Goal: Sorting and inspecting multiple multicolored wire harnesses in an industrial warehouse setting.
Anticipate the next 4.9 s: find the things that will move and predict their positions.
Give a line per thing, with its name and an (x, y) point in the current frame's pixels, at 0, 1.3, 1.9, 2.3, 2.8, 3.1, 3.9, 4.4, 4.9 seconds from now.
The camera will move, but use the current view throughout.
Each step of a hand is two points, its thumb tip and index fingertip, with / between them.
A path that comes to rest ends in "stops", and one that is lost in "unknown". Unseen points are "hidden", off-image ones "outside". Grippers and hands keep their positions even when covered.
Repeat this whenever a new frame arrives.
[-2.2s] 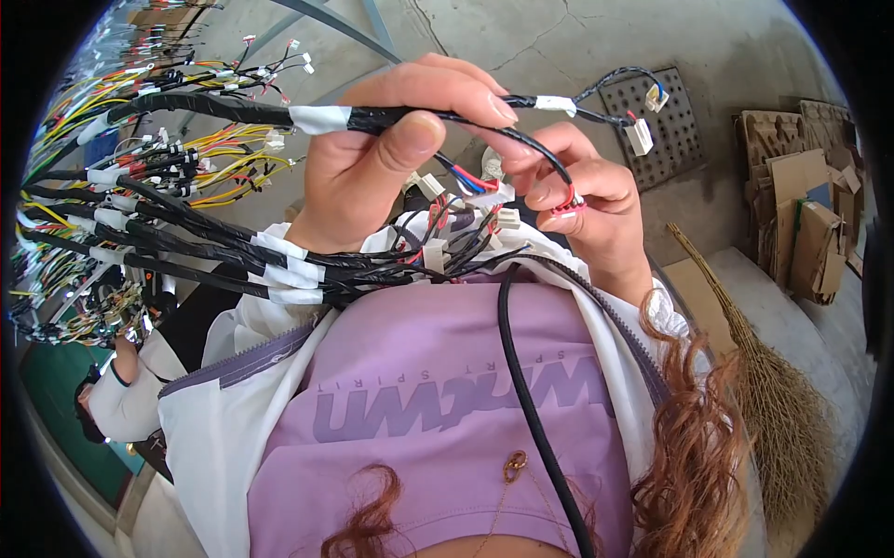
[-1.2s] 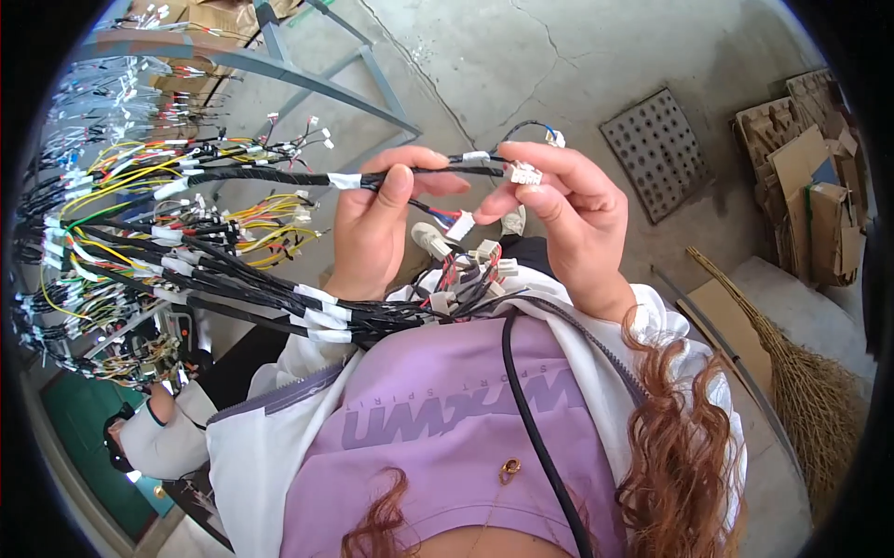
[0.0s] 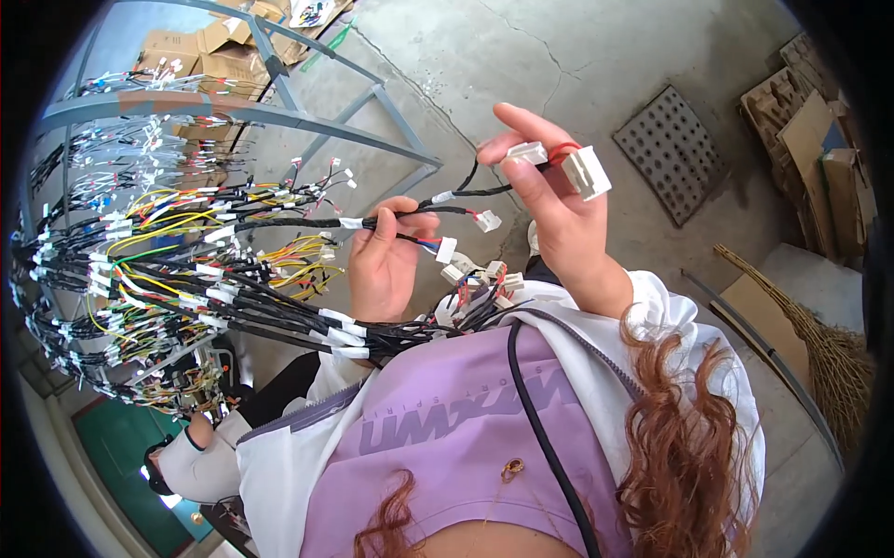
black wire harness with white connectors: (351, 223) (355, 226) (358, 221) (358, 202) (353, 203) (353, 204) hidden hidden hidden
black wire harness with white connectors: hidden hidden hidden hidden hidden hidden (385, 235) (380, 194) (358, 207)
bundle of multicolored wire harnesses: (339, 332) (338, 333) (344, 333) (347, 337) (348, 341) (349, 337) (364, 290) (360, 309) (348, 327)
left hand: (375, 214)/(406, 203) (385, 219)/(416, 217) (401, 215)/(440, 272) (435, 221)/(454, 175) (440, 226)/(451, 194) (441, 230)/(453, 208) (399, 195)/(429, 180) (371, 199)/(422, 198) (341, 220)/(398, 201)
right hand: (510, 162)/(499, 115) (508, 114)/(479, 122) (507, 122)/(487, 130) (486, 157)/(483, 139) (470, 231)/(478, 221) (472, 227)/(480, 248) (451, 228)/(453, 231) (482, 194)/(468, 176) (513, 250)/(497, 194)

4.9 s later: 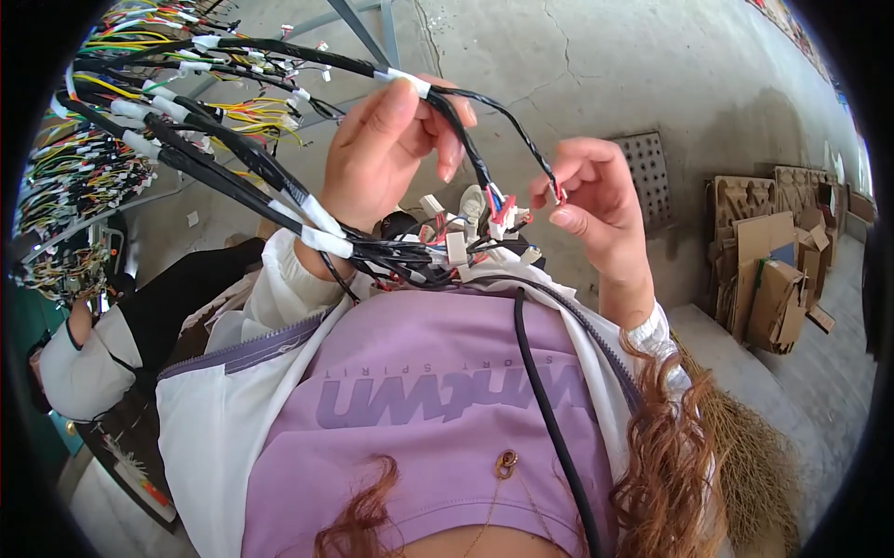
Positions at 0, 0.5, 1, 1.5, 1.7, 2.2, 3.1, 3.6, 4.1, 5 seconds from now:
black wire harness with white connectors: (405, 84) (366, 179) (363, 212) (366, 204) (364, 201) (398, 129) (396, 100) (385, 107) (386, 117) (385, 100)
bundle of multicolored wire harnesses: (321, 230) (326, 261) (322, 262) (322, 255) (323, 256) (330, 227) (327, 212) (306, 238) (303, 249) (312, 223)
left hand: (385, 86)/(459, 101) (366, 206)/(421, 239) (374, 265)/(406, 276) (373, 251)/(393, 259) (367, 251)/(385, 252) (418, 151)/(393, 178) (472, 124)/(463, 144) (462, 124)/(441, 171) (476, 149)/(442, 195) (434, 98)/(466, 148)
right hand: (549, 213)/(560, 151) (586, 257)/(638, 198) (608, 270)/(660, 201) (604, 252)/(655, 187) (604, 246)/(650, 178) (605, 206)/(639, 146) (614, 116)/(628, 94) (488, 248)/(487, 222) (491, 261)/(493, 238) (507, 166)/(497, 137)

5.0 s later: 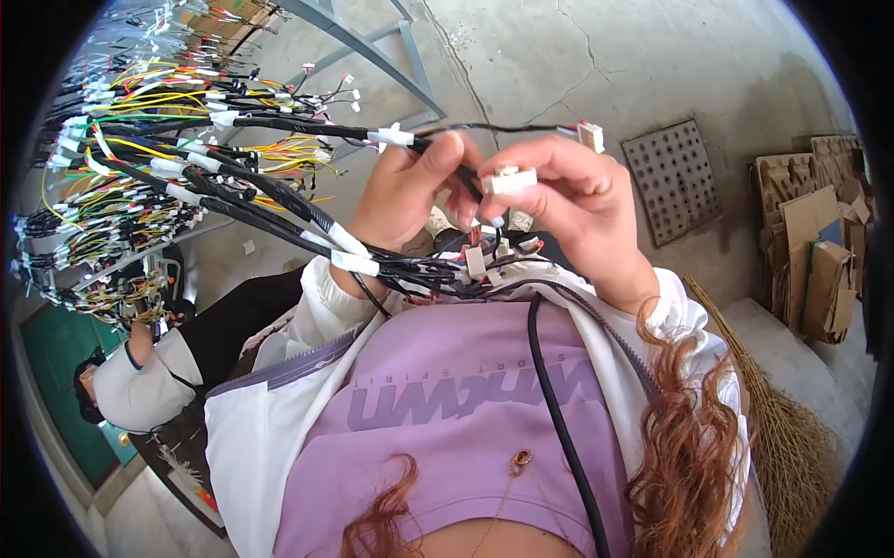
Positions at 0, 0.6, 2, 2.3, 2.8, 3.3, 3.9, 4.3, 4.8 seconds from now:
black wire harness with white connectors: (394, 137) (361, 103) (378, 147) (380, 150) (385, 188) (386, 190) (388, 178) (387, 162) (398, 151)
bundle of multicolored wire harnesses: (346, 251) (346, 203) (335, 231) (339, 236) (348, 265) (340, 261) (341, 259) (346, 261) (358, 258)
left hand: (437, 128)/(481, 168) (399, 72)/(452, 77) (393, 143)/(408, 185) (411, 146)/(439, 174) (467, 281)/(502, 210) (471, 272)/(493, 221) (453, 243)/(484, 191) (420, 189)/(483, 172) (437, 156)/(499, 128)
right hand: (513, 183)/(499, 156) (534, 199)/(554, 208) (640, 135)/(564, 157) (481, 190)/(474, 174) (481, 213)/(471, 182) (481, 222)/(477, 208) (477, 212)/(475, 196) (488, 211)/(481, 200) (499, 176)/(499, 171)

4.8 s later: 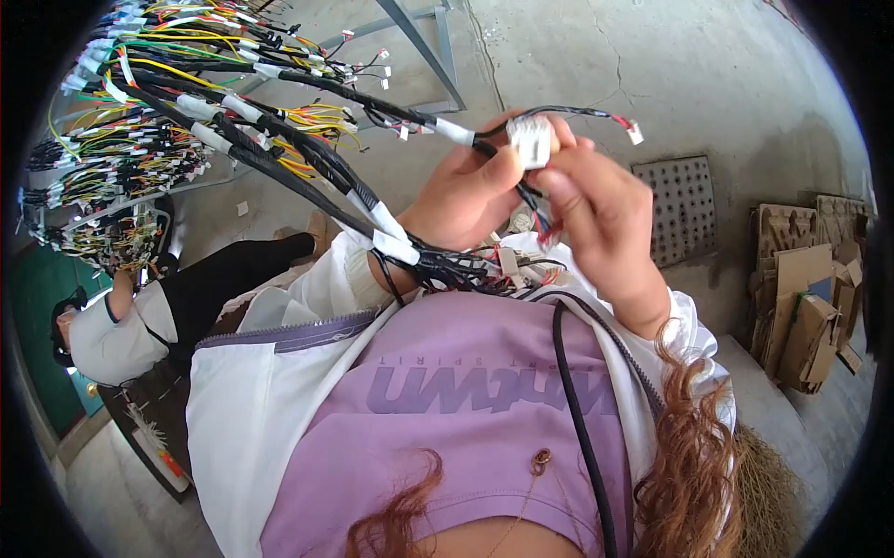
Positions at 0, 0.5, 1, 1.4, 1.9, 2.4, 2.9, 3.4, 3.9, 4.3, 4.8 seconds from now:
black wire harness with white connectors: hidden (413, 182) (463, 132) (470, 127) (483, 91) (505, 93) (510, 92) (491, 95) (478, 107) (478, 113) (488, 108)
bundle of multicolored wire harnesses: (391, 234) (378, 179) (344, 212) (355, 205) (372, 191) (378, 208) (376, 205) (376, 205) (373, 212) (374, 216) (383, 217)
left hand: (503, 147)/(557, 133) (471, 82)/(485, 98) (452, 132)/(496, 138) (456, 99)/(500, 125) (452, 70)/(508, 89) (468, 68)/(536, 90) (439, 66)/(515, 76) (457, 69)/(525, 92) (425, 81)/(509, 106) (417, 86)/(501, 110) (411, 84)/(498, 98)
right hand: (548, 179)/(547, 174) (496, 218)/(501, 199) (538, 157)/(541, 176) (553, 203)/(561, 197) (609, 206)/(591, 207) (626, 216)/(592, 208) (618, 220)/(598, 215) (654, 176)/(632, 166) (666, 181)/(646, 179) (679, 187)/(657, 193) (686, 199)/(665, 209)

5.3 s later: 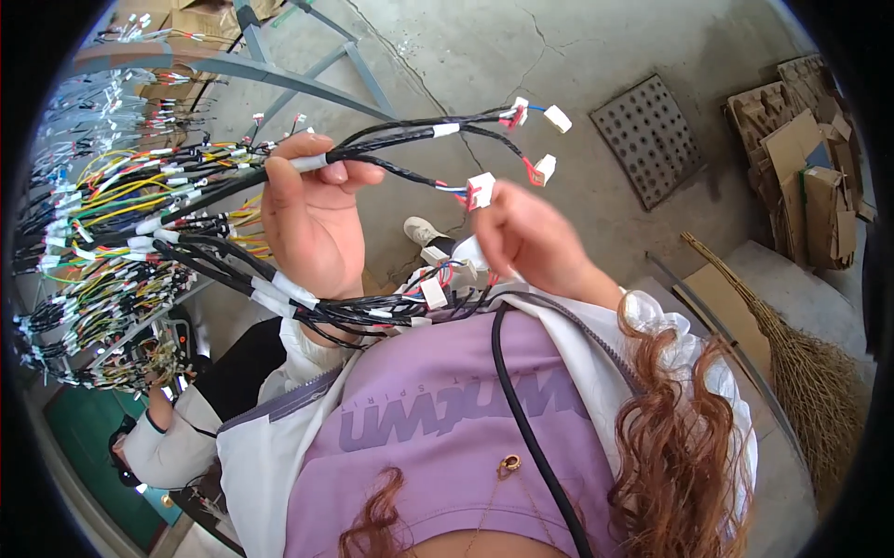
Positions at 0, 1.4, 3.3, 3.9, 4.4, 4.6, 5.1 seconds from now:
black wire harness with white connectors: hidden hidden (309, 210) (303, 223) (301, 157) (294, 160) (274, 172)
bundle of multicolored wire harnesses: (282, 294) (282, 287) (260, 319) (260, 323) (275, 282) (274, 283) (261, 297)
left hand: (256, 178)/(317, 141) (277, 171)/(323, 152) (306, 235)/(359, 212) (313, 245)/(360, 219) (325, 148)/(357, 135) (322, 147)/(358, 136) (292, 158)/(337, 135)
right hand: (517, 193)/(470, 194) (554, 143)/(560, 95) (467, 119)/(452, 164) (464, 117)/(454, 175) (420, 289)/(412, 276) (424, 295)/(416, 263) (448, 296)/(446, 270)

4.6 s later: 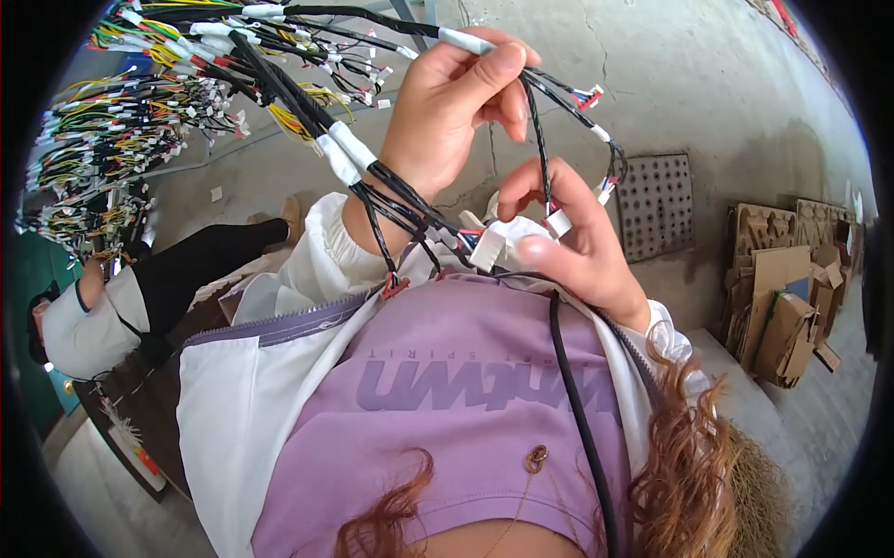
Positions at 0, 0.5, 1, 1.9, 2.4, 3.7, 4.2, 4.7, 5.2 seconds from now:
black wire harness with white connectors: (467, 42) (451, 36) (460, 36) (421, 89) (416, 106) (423, 160) (424, 167) (402, 177) (399, 183)
bundle of multicolored wire harnesses: (345, 152) (329, 157) (338, 172) (319, 170) (308, 178) (311, 205) (311, 204) (311, 208) (304, 210)
left hand: (512, 50)/(534, 65) (484, 37)/(525, 51) (485, 44)/(551, 57) (420, 93)/(438, 110) (415, 117)/(429, 131) (522, 211)/(534, 172) (525, 217)/(528, 184) (513, 218)/(521, 180) (510, 229)/(518, 194)
right hand: (516, 240)/(516, 206) (545, 250)/(550, 226) (559, 272)/(566, 250) (694, 156)/(680, 103) (599, 128)/(648, 71) (525, 221)/(532, 193) (531, 233)/(531, 220) stops

